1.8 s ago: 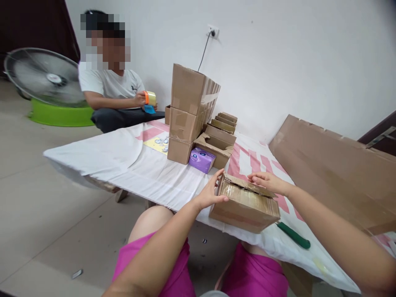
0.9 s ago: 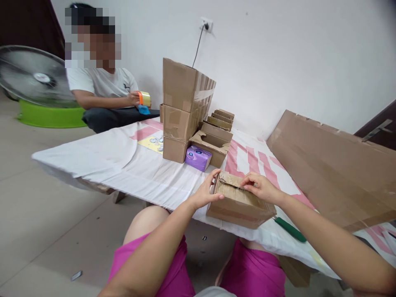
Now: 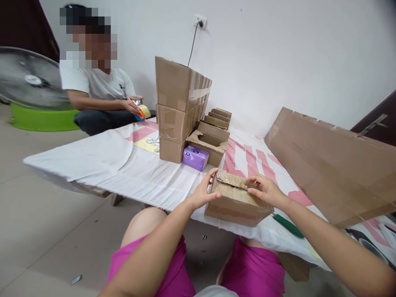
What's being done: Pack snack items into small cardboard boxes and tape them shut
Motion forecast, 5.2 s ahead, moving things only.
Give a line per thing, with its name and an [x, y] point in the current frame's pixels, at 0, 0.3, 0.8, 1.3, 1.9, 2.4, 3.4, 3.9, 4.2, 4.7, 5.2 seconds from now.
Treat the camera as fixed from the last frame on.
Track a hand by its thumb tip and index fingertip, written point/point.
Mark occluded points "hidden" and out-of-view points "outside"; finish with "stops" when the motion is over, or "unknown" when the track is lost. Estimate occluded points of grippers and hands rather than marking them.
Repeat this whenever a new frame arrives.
green utility knife: [288, 225] [288, 225] [288, 225] [288, 225] [288, 225] [288, 225] [285, 222] [300, 208] [293, 201] [276, 187] [273, 186]
left hand: [222, 195]/[218, 170] [221, 194]/[218, 169] [222, 194]/[218, 169] [222, 195]/[218, 169] [221, 194]/[218, 170] [221, 193]/[218, 170] [239, 179]/[241, 175] [244, 182]/[248, 183] [246, 179]/[250, 183] [246, 180]/[249, 184] [244, 181]/[248, 186]
right hand: [248, 189]/[246, 182] [248, 183]/[247, 187] [245, 180]/[244, 184] [248, 175]/[244, 175] [298, 219]/[297, 217] [310, 257]/[307, 251] [286, 227]/[280, 216] [295, 210]/[290, 199] [284, 203]/[275, 192] [270, 190]/[260, 184] [268, 193]/[258, 184]

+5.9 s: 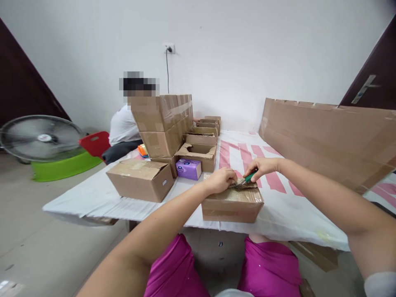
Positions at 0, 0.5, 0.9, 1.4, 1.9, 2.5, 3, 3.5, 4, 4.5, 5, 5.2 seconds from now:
green utility knife: [249, 177] [249, 179] [246, 178] [247, 179] [247, 178] [246, 179] [244, 179] [243, 178] [239, 178] [240, 177] [244, 177] [247, 172]
left hand: [231, 181]/[236, 185] [232, 182]/[236, 185] [231, 182]/[236, 186] [232, 183]/[235, 185] [235, 183]/[239, 187] [233, 181]/[237, 184] [230, 178]/[235, 180] [232, 178]/[233, 179] [232, 177]/[230, 176] [231, 174]/[230, 174] [223, 175]/[221, 177] [225, 178]/[221, 180]
right hand: [253, 184]/[245, 179] [253, 184]/[244, 179] [253, 185]/[243, 181] [253, 183]/[243, 179] [253, 185]/[242, 180] [251, 183]/[241, 179] [250, 182]/[240, 178] [248, 182]/[238, 178] [245, 183]/[234, 178] [244, 181]/[236, 176] [248, 181]/[240, 176] [248, 174]/[246, 176]

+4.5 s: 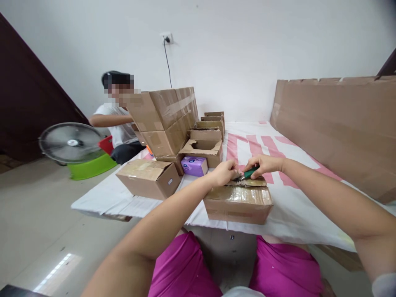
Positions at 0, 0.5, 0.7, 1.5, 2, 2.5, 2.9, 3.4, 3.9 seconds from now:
green utility knife: [249, 173] [253, 173] [256, 168] [256, 182] [275, 174] [291, 211] [295, 213] stops
torn scrap of taped cardboard: hidden [231, 177] [233, 180] [233, 184] [239, 217] [251, 237] [277, 241] [343, 235] hidden
left hand: [236, 171]/[235, 172] [228, 174]/[226, 175] [230, 176]/[226, 179] [226, 186]/[229, 191] [227, 222]/[236, 223] [239, 234]/[247, 238] [250, 253]/[255, 253] [250, 251]/[258, 254] [250, 249]/[257, 251]
right hand: [252, 179]/[243, 173] [256, 179]/[247, 172] [256, 172]/[254, 173] [246, 174]/[247, 180] [271, 165]/[267, 166] [289, 214]/[284, 210] [289, 237]/[288, 233] [353, 239]/[350, 237] [350, 245]/[336, 226]

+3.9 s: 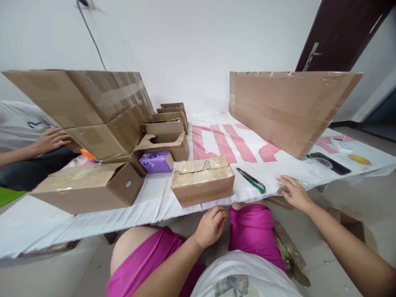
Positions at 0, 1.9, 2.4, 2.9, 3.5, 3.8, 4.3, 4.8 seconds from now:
left hand: [222, 218]/[228, 218] [224, 220]/[229, 219] [175, 176]/[179, 173] [179, 168]/[181, 166] [168, 170]/[176, 162] [170, 171]/[177, 161] [184, 197]/[177, 160] [185, 198]/[170, 159]

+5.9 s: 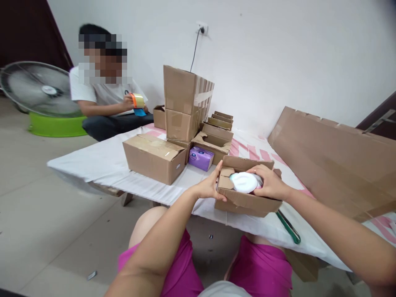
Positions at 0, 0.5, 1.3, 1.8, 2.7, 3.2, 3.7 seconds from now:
small taped cardboard box: [247, 188] [233, 168] stops
pink and teal wet wipes pack: [246, 182] [271, 182] [256, 211] [273, 207] [235, 171] [245, 187] [245, 197]
left hand: [227, 203]/[221, 159] [220, 175]/[215, 157] [248, 207]/[236, 205] [259, 227]/[249, 189] [225, 189]/[215, 164] [235, 195]/[231, 175] [227, 202]/[222, 197]
right hand: [254, 189]/[246, 175] [281, 185]/[281, 171] [271, 215]/[269, 208] unknown

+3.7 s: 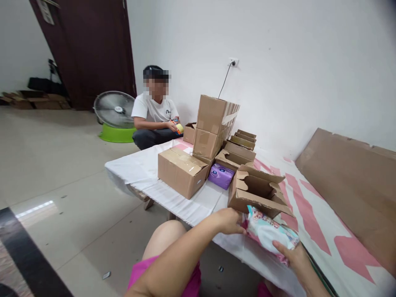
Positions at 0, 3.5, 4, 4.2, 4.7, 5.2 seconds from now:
small taped cardboard box: [259, 194] [259, 194] [259, 194] [259, 194] [259, 194] [239, 163]
pink and teal wet wipes pack: [271, 233] [269, 235] [241, 197] [230, 192] [230, 189] [231, 175]
left hand: [246, 232]/[240, 224] [248, 220]/[247, 201] [233, 203]/[225, 174] [223, 196]/[221, 176] [231, 201]/[236, 185] [232, 187]/[236, 173]

